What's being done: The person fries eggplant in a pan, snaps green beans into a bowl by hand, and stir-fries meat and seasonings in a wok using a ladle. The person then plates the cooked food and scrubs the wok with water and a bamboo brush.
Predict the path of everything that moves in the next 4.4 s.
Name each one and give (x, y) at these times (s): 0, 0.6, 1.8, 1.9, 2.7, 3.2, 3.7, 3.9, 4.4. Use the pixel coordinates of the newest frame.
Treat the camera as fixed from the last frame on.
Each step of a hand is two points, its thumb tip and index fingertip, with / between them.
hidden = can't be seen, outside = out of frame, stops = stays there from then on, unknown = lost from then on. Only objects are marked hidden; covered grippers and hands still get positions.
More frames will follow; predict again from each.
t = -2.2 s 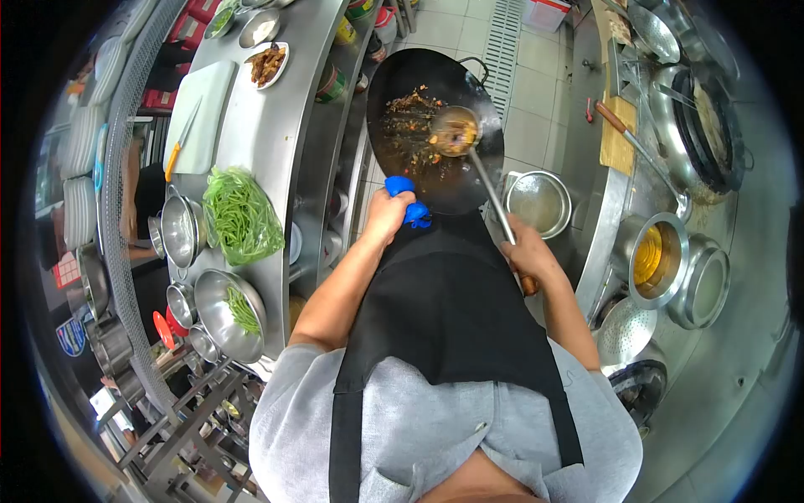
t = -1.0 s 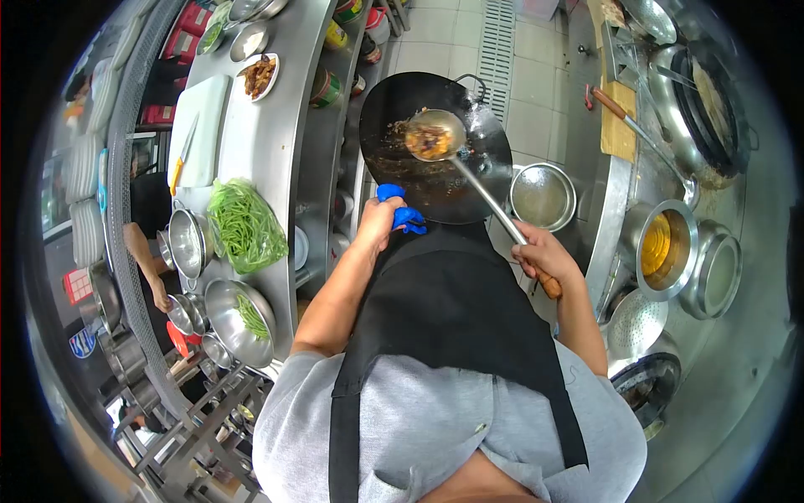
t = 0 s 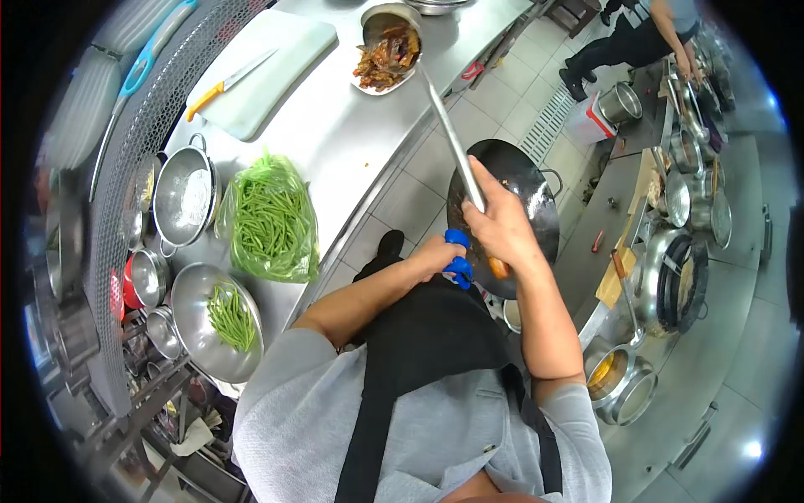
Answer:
black wok: (509, 214) (498, 200) (571, 321) (581, 356) (544, 470) stops
steel ladle with wooden grip: (440, 111) (409, 90) (597, 373) (569, 401) outside (495, 502) outside outside outside
dark blue folded cloth: (460, 258) (438, 236) (490, 360) (503, 383) (530, 471) (507, 435) (520, 436) stops
left hand: (465, 251)/(462, 256) (445, 227)/(443, 232) (504, 363)/(508, 348) (518, 390)/(525, 373) (533, 471)/(533, 471) (506, 440)/(519, 434) (521, 493)/(539, 493) (515, 502)/(526, 493) outside
right hand: (469, 207)/(473, 163) (442, 183)/(441, 138) (518, 436)/(532, 419) (494, 441)/(503, 437) (461, 497)/(463, 495) (466, 498)/(468, 496) outside outside outside

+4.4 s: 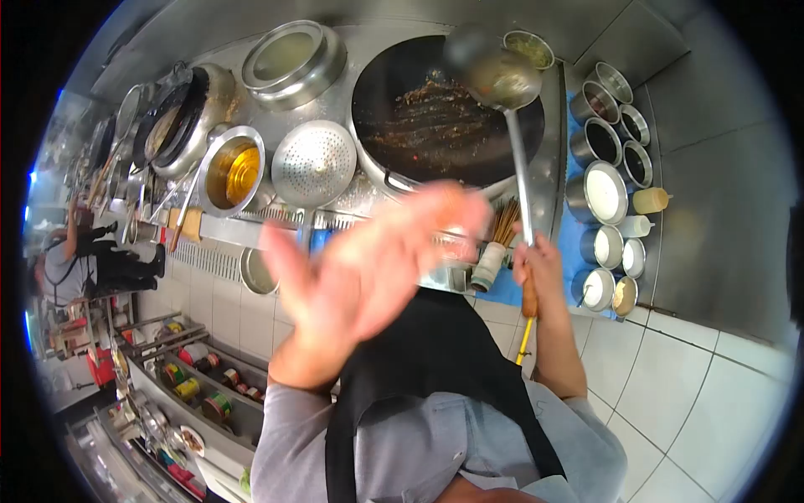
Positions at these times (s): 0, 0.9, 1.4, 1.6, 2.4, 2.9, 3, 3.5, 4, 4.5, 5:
steel ladle with wooden grip: (519, 163) (380, 19) (252, 91) (266, 81) (488, 123) (406, 113) (354, 94) (250, 88) (292, 66) (467, 136) (481, 163)
perforated steel skimmer: (313, 165) (313, 165) (314, 175) (315, 176) (315, 176) (315, 176) (315, 176) (313, 175) (299, 154) (401, 104) (433, 82)
left hand: (241, 233)/(445, 187) (271, 256)/(257, 238) (288, 290)/(274, 264) (280, 295)/(261, 272) (440, 304)/(441, 288) (373, 296)/(370, 293) (328, 295)/(334, 296) (288, 266)/(294, 258) (269, 279)/(273, 265) (360, 200)/(364, 198) (392, 184)/(387, 168)
right hand: (520, 243)/(516, 226) (384, 66)/(403, 46) (263, 100)/(265, 100) (285, 98)/(280, 99) (497, 206)/(508, 170) (432, 197)/(439, 157) (376, 162)/(384, 124) (260, 94)/(264, 95) (313, 106)/(308, 94) (459, 205)/(456, 183) (521, 264)/(522, 223)

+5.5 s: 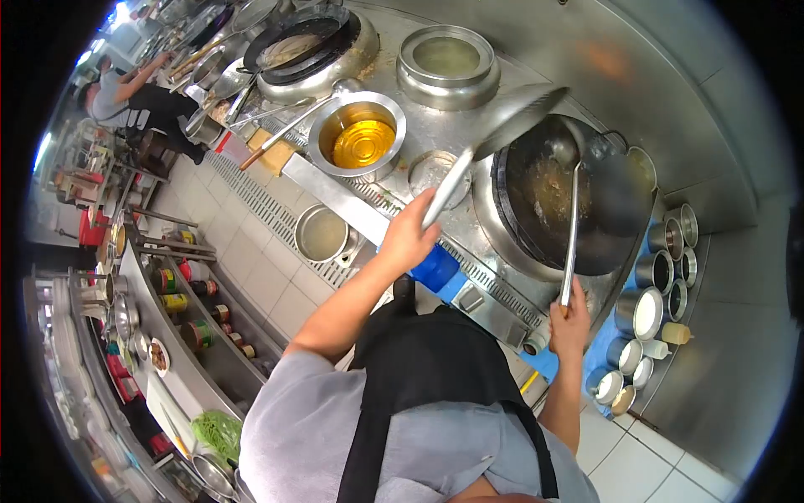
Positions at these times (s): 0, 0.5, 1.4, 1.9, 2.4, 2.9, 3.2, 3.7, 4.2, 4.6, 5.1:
steel ladle with wooden grip: (574, 214) (473, 85) (560, 229) (554, 240) (537, 232) (522, 212) (522, 214) (525, 205) (574, 247) (569, 330) (583, 328)
perforated steel skimmer: (513, 122) (441, 198) (435, 183) stops
bamboo wok brush: (540, 334) (540, 334) (540, 334) (561, 320) (575, 212) (577, 194) (597, 201) (659, 226) (653, 289) (627, 382) (648, 311)
left hand: (435, 226)/(429, 191) (381, 273)/(388, 260) (523, 274)/(530, 274) (527, 281)/(529, 278) (501, 269)/(508, 265) (474, 246)/(485, 243) (477, 245)/(486, 239) (463, 254)/(478, 229) (507, 307)/(517, 282) (516, 369)/(520, 351) (525, 348)/(534, 333)
right hand: (554, 308)/(572, 277) (463, 113)/(467, 108) (551, 270)/(547, 265) (548, 344)/(562, 333) (585, 245)/(590, 221) (582, 214)/(589, 202) (597, 227)/(610, 215) (646, 257)/(665, 252) (629, 318)/(649, 309) (610, 417)/(625, 405) (627, 359)/(650, 344)

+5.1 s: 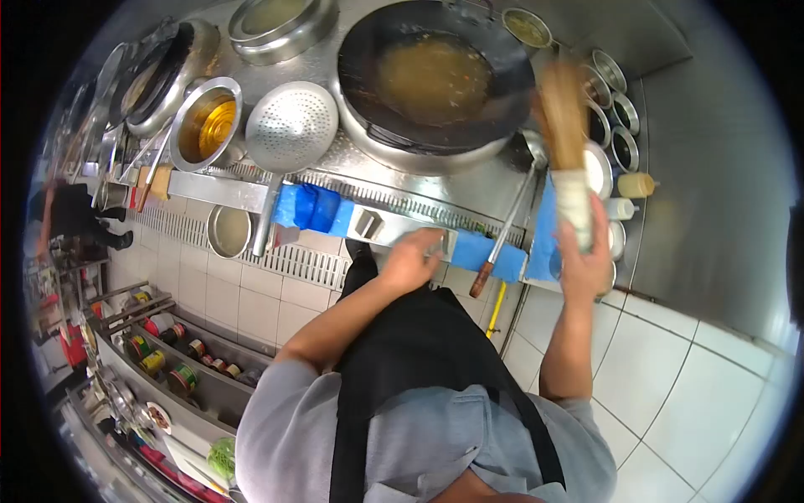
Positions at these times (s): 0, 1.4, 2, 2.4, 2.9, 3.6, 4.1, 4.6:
dark blue folded cloth: (315, 209) (296, 226) (306, 216) (305, 227) (325, 203) (397, 147) (329, 218) (312, 213)
bamboo wok brush: (568, 153) (413, 60) (405, 75) (459, 62) (455, 57) (394, 59) (404, 51) (417, 75)
left hand: (437, 254)/(441, 232) (287, 214)/(303, 200) (292, 201)/(310, 187) (290, 213)/(308, 206) (310, 180)/(331, 182) (398, 129)/(404, 142) (315, 200)/(332, 201) (297, 195)/(307, 190)
right hand: (565, 223)/(591, 195) (438, 82)/(434, 60) (433, 101)/(433, 75) (480, 90)/(483, 65) (480, 87)/(483, 61) (416, 92)/(420, 63) (416, 90)/(424, 71) (450, 107)/(445, 97)

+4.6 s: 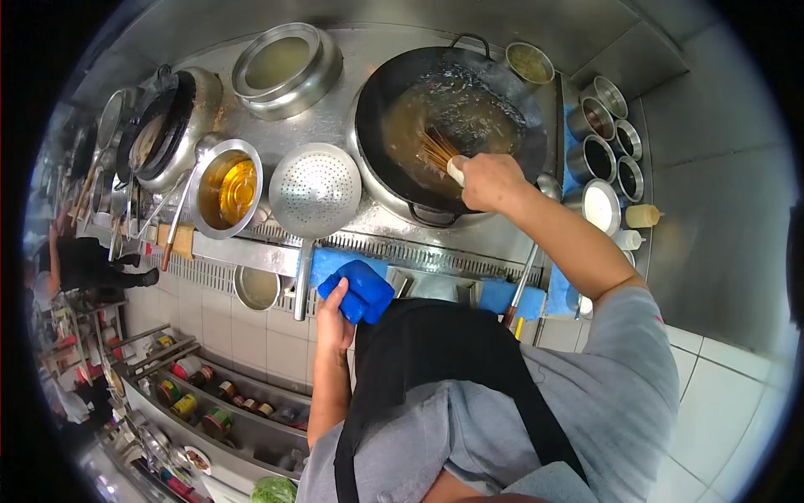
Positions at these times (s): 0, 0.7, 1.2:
dark blue folded cloth: (358, 292) (395, 269) (432, 223)
bamboo wok brush: (446, 157) (417, 148) (459, 168)
left hand: (341, 276)/(348, 267) (368, 247)/(390, 252) (428, 210)/(428, 213)
right hand: (477, 183)/(470, 170) (442, 188)/(435, 156) (487, 206)/(482, 181)

